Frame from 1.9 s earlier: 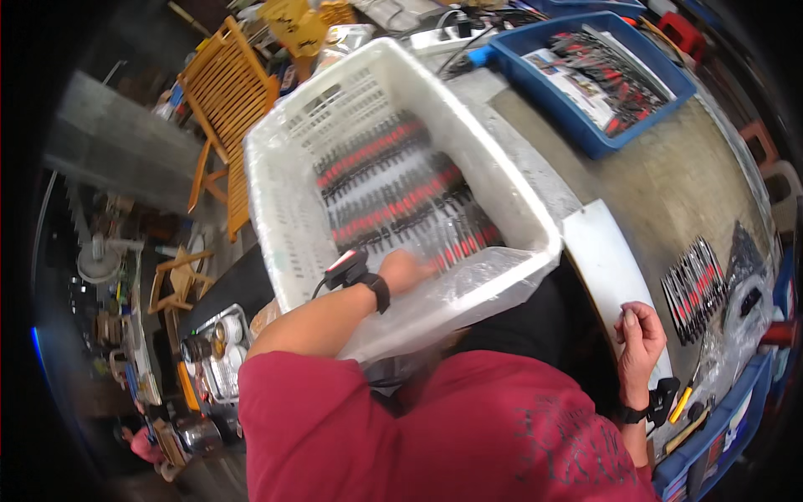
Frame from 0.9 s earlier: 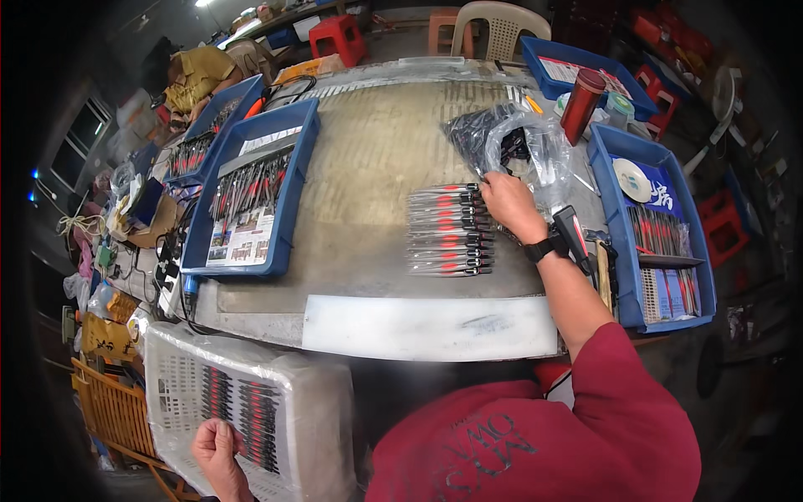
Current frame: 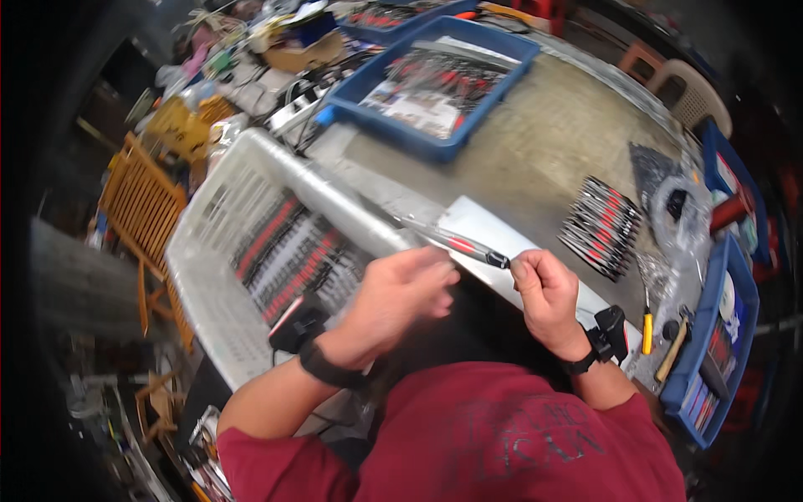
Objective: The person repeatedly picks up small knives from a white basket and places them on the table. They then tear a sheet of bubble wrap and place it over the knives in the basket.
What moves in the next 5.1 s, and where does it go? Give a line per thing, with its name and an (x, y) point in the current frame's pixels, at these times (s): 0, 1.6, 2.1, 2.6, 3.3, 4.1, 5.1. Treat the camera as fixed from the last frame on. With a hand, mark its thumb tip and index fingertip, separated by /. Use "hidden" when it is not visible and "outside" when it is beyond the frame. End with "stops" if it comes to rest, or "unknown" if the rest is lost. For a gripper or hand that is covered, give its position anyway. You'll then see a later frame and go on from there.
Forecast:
red and black craft knife: (459, 243) (340, 318) (345, 319) hidden hidden hidden hidden
red and black craft knife: hidden hidden hidden hidden (614, 194) (620, 184) (289, 254)
left hand: (446, 264)/(453, 261) (345, 324)/(342, 335) (346, 324)/(342, 341) (332, 317)/(322, 330) (315, 259)/(316, 262) (355, 270)/(357, 273) (296, 252)/(297, 263)
right hand: (517, 264)/(517, 264) (533, 279)/(527, 275) unknown

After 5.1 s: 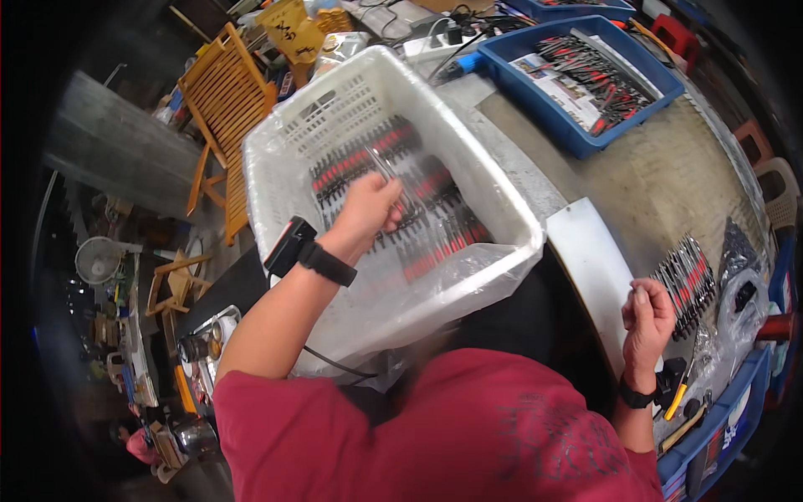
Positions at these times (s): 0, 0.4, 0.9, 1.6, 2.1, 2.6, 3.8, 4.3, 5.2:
red and black craft knife: (394, 183) (387, 257) (401, 273) (405, 273) hidden hidden hidden hidden hidden
red and black craft knife: hidden hidden hidden hidden hidden (700, 262) (555, 242) (396, 194) (394, 276)
left hand: (403, 184)/(400, 196) (393, 254)/(387, 263) (406, 277)/(399, 286) (406, 280)/(394, 292) (390, 240)/(378, 250) (407, 180)/(404, 194) (563, 251)/(563, 256) (405, 202)/(400, 214) (398, 281)/(391, 287)
right hand: (640, 290)/(634, 284) (636, 296)/(631, 294) (633, 295)/(628, 295) (627, 299)/(622, 299) (675, 305)/(671, 300) (717, 296)/(716, 294) (598, 293)/(592, 295) (610, 294)/(604, 290) (612, 301)/(606, 302)

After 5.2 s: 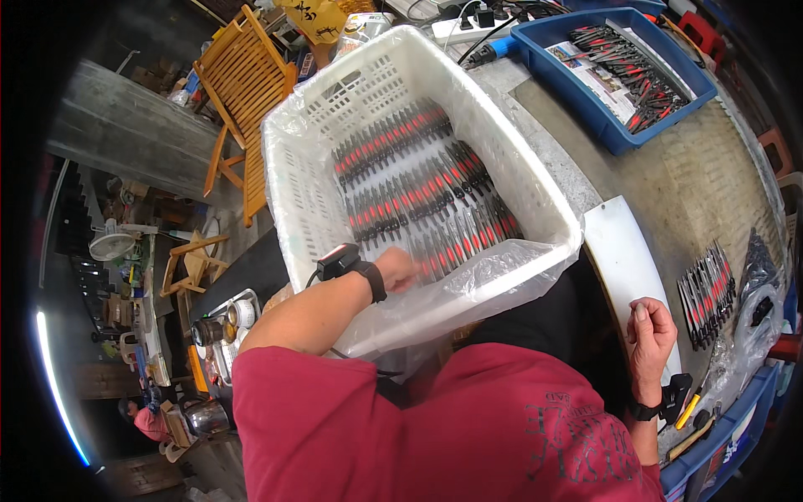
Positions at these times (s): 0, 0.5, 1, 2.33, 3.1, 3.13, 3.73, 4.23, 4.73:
red and black craft knife: hidden hidden hidden (713, 279) (651, 260) (638, 259) (409, 166) (400, 247) (413, 272)
left hand: (421, 269)/(414, 275) (424, 269)/(414, 283) (420, 274)/(402, 282) (500, 220)/(487, 229) (593, 273)/(591, 262) (602, 281)/(602, 268) (425, 169)/(421, 186) (407, 255)/(401, 264) (419, 278)/(409, 285)
right hand: (641, 306)/(634, 307) (640, 307)/(633, 308) (644, 314)/(636, 316) (720, 315)/(718, 320) (692, 313)/(686, 315) (676, 310)/(671, 311) (655, 304)/(647, 300) (651, 307)/(646, 305) (649, 308)/(643, 306)

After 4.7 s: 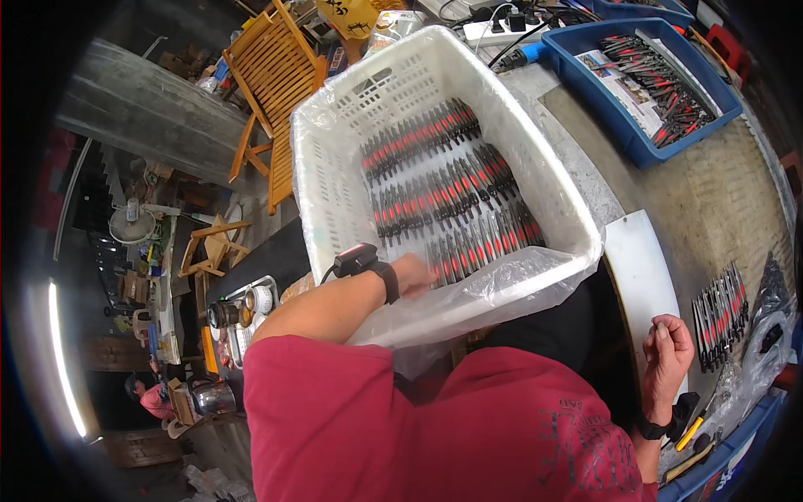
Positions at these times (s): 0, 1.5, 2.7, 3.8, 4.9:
red and black craft knife: hidden hidden (734, 271) (424, 234) (421, 275)
left hand: (439, 277)/(428, 284) (446, 152)/(440, 171) (590, 239)/(581, 238) (427, 236)/(420, 245) (422, 280)/(413, 284)
right hand: (663, 325)/(657, 323) (749, 345)/(747, 340) (742, 326)/(735, 326) (668, 324)/(665, 318) (665, 323)/(661, 318)

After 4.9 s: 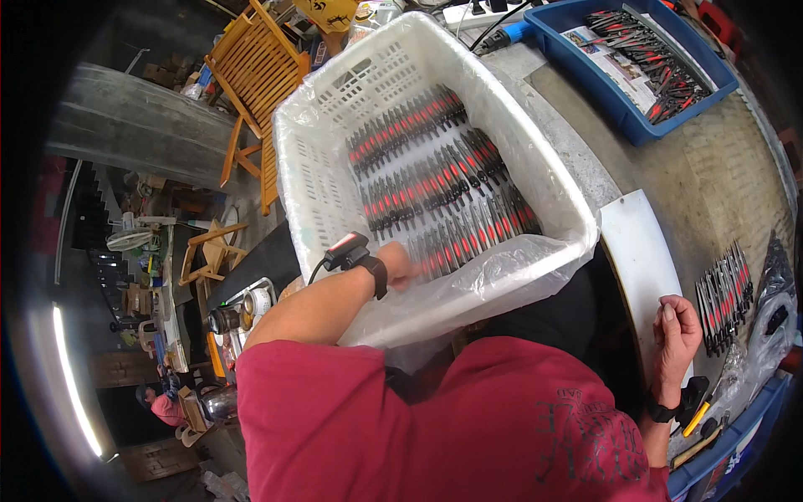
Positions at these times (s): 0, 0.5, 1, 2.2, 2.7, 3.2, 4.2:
red and black craft knife: hidden hidden hidden (744, 272) (602, 252) (415, 166) (413, 264)
left hand: (418, 271)/(409, 276) (419, 269)/(406, 279) (396, 250)/(391, 249) (492, 189)/(488, 188) (612, 257)/(609, 263) (426, 172)/(421, 186) (412, 265)/(408, 271)
right hand: (669, 307)/(664, 302) (669, 315)/(665, 310) (715, 341)/(714, 331) (752, 316)/(743, 322) (639, 308)/(633, 311) (657, 311)/(651, 306) (652, 322)/(645, 322)

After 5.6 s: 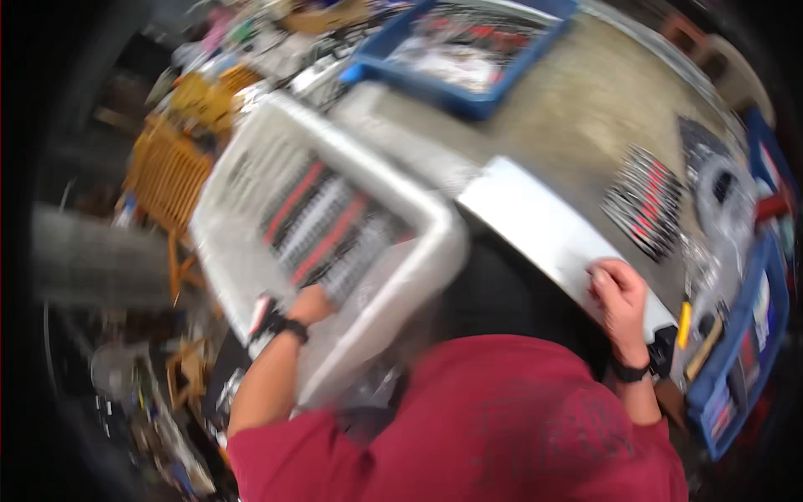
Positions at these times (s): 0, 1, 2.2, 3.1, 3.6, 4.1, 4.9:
red and black craft knife: hidden (643, 196) (296, 208) (333, 314) (344, 324) stops
left hand: (339, 305)/(328, 305) (340, 238)/(341, 238) (305, 212)/(307, 225) (333, 315)/(330, 320) (344, 326)/(340, 337) (340, 326)/(339, 332) (337, 332)/(335, 332)
right hand: (602, 274)/(594, 273) (673, 220)/(674, 225) (580, 251)/(578, 252) (587, 252)/(587, 258) stops

